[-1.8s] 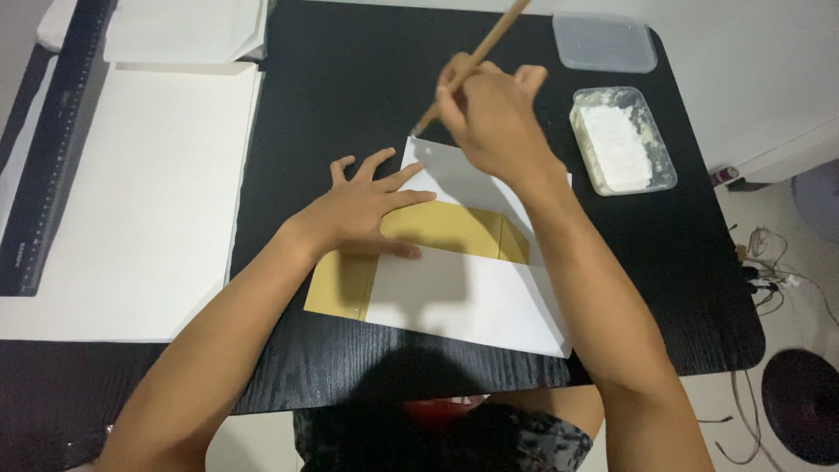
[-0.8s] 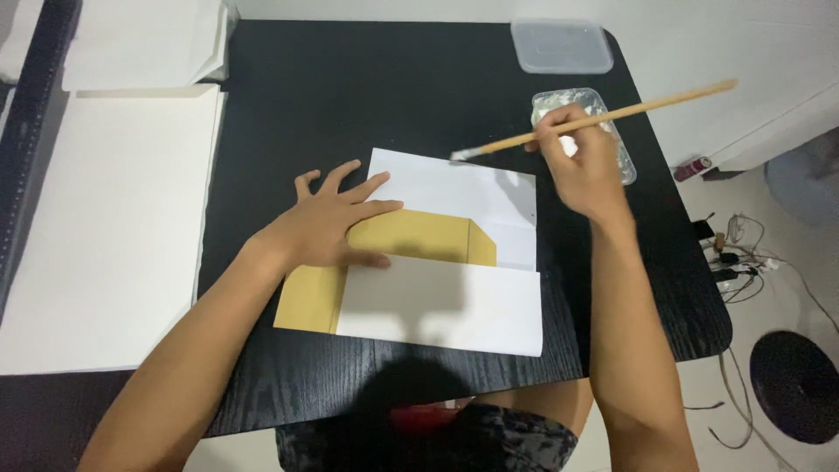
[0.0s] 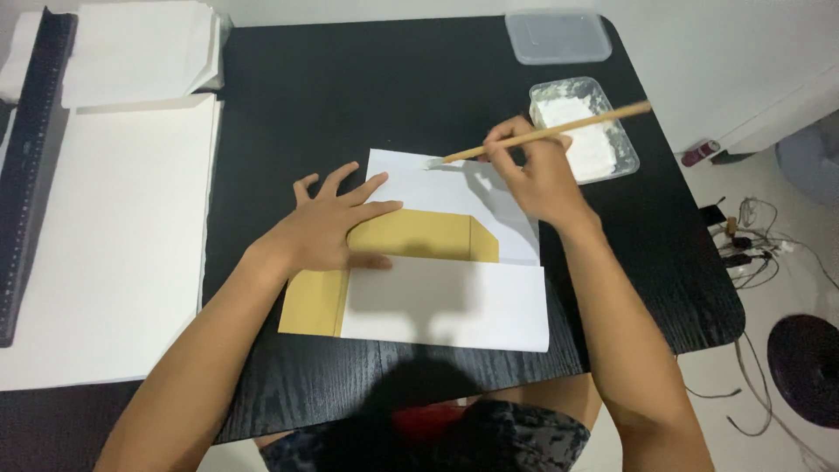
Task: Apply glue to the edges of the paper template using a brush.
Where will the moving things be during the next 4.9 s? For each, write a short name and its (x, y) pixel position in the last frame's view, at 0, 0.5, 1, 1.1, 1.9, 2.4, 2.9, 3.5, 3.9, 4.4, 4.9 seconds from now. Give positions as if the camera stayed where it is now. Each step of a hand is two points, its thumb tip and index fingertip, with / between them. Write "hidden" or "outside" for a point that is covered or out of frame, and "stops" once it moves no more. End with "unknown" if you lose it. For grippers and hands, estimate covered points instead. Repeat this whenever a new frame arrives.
long wooden glue brush: (540, 134) (610, 108) (732, 94) (743, 102) (675, 117) (689, 115) (742, 115) (587, 125) (547, 135) (579, 124) (522, 133)
right hand: (489, 141)/(487, 142) (554, 121)/(543, 128) (673, 91)/(651, 114) (687, 91)/(660, 123) (639, 118)/(637, 115) (643, 120)/(637, 115) (672, 105)/(659, 111) (536, 131)/(531, 136) (501, 141)/(497, 143) (531, 125)/(524, 132) (477, 141)/(476, 147)

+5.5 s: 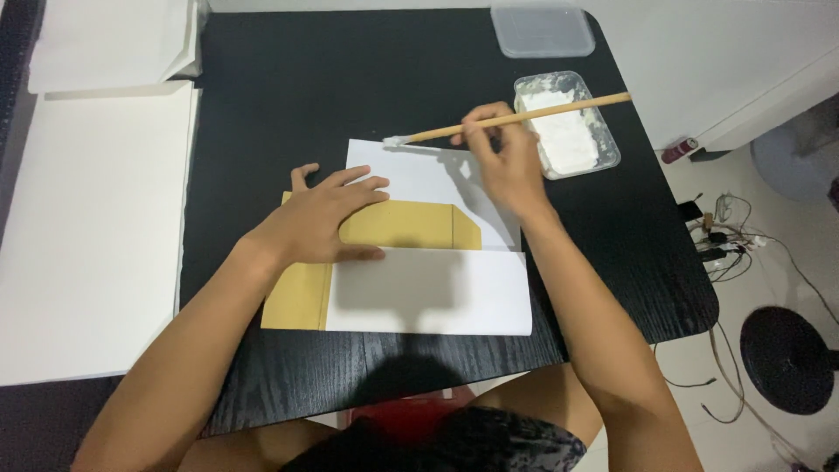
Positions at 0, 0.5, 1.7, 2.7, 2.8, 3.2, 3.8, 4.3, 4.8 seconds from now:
long wooden glue brush: (509, 119) (558, 110) (610, 95) (670, 110) (666, 109) (659, 99) (628, 102) (549, 118) (640, 99)
right hand: (468, 123)/(464, 123) (510, 121)/(505, 127) (560, 118)/(551, 125) (630, 108)/(625, 111) (628, 107)/(621, 111) (607, 103)/(595, 115) (578, 115)/(571, 125) (503, 123)/(497, 133) (590, 102)/(581, 117)

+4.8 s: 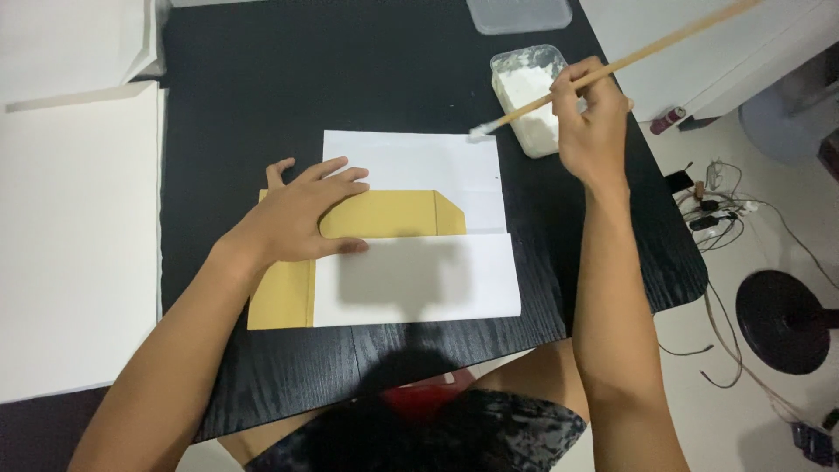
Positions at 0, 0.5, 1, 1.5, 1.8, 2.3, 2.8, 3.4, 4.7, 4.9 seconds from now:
long wooden glue brush: (613, 68) (557, 77) (518, 96) (604, 69) (574, 75) (592, 72) (570, 76) (581, 73) (560, 93) (519, 108)
right hand: (563, 75)/(555, 91) (505, 94)/(502, 109) (470, 107)/(466, 116) (558, 82)/(548, 94) (526, 93)/(520, 107) (546, 90)/(535, 101) (519, 89)/(512, 105) (531, 87)/(522, 102) (513, 98)/(510, 104) (479, 113)/(473, 116)

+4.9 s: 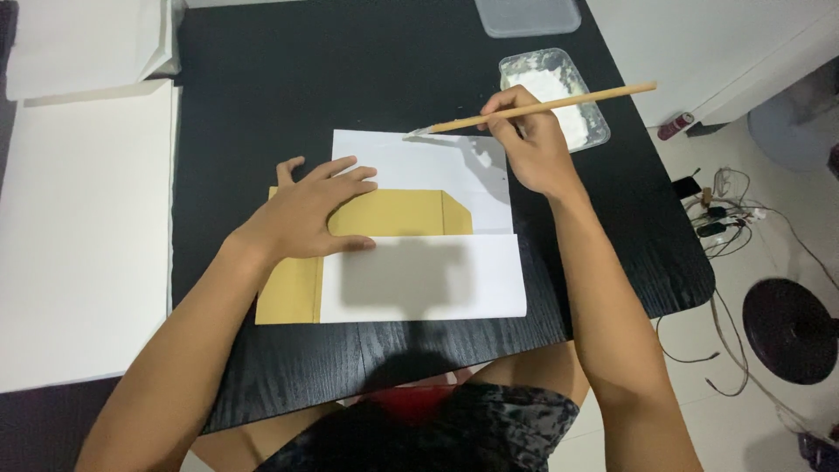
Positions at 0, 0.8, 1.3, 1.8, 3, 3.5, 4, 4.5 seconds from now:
long wooden glue brush: (531, 109) (516, 103) (581, 90) (490, 95) (628, 74) (633, 74) (663, 79) (671, 74)
right hand: (491, 113)/(484, 116) (474, 114)/(472, 121) (538, 97)/(535, 109) (451, 102)/(451, 107) (583, 95)/(580, 99) (593, 83)/(589, 87) (621, 80)/(616, 81) (627, 72)/(620, 82)

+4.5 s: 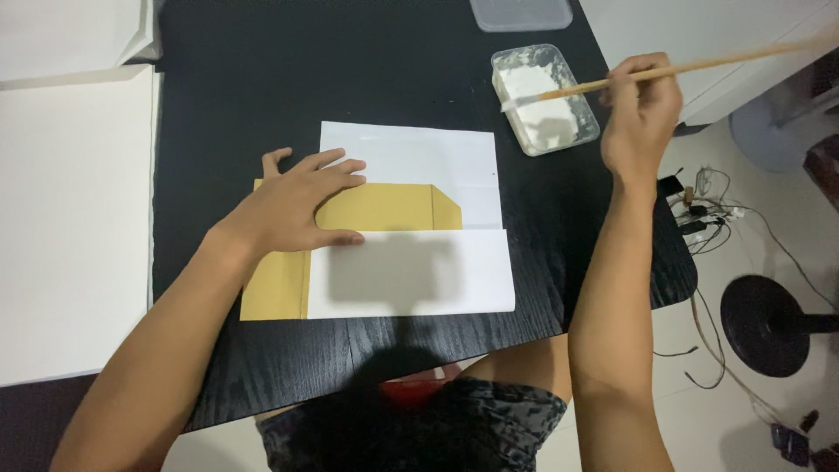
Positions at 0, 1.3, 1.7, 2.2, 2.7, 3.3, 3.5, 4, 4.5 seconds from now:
long wooden glue brush: (662, 72) (548, 96) (546, 98) (566, 96) (550, 97) (481, 110) (493, 106) (566, 91) (615, 84)
right hand: (619, 69)/(613, 79) (505, 100)/(497, 100) (498, 102)/(494, 110) (521, 104)/(519, 111) (504, 98)/(504, 108) (449, 116)/(446, 122) (456, 110)/(454, 118) (522, 101)/(519, 116) (565, 97)/(565, 106)

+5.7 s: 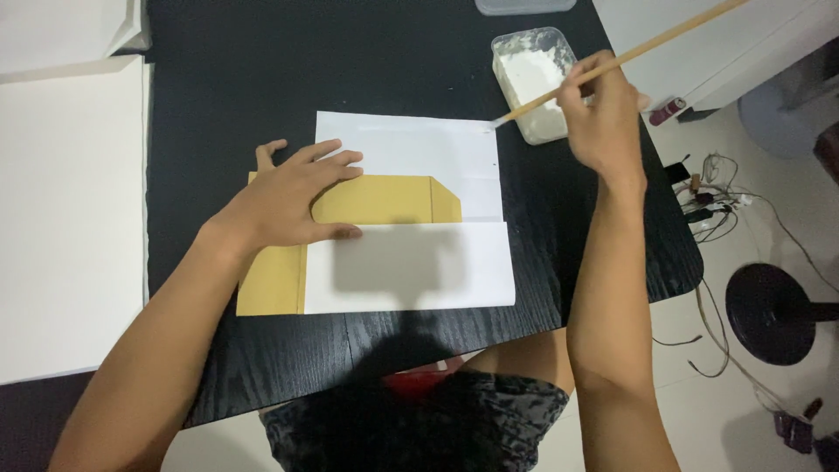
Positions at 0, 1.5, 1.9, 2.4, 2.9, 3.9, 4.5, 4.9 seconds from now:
long wooden glue brush: (616, 62) (552, 75) (612, 62) (611, 67) (626, 68) (495, 67) (592, 51) (546, 62)
right hand: (568, 80)/(571, 85) (510, 81)/(509, 88) (556, 82)/(558, 91) (557, 85)/(557, 90) (580, 70)/(576, 75) (452, 83)/(451, 92) (540, 77)/(540, 90) (503, 72)/(500, 81)

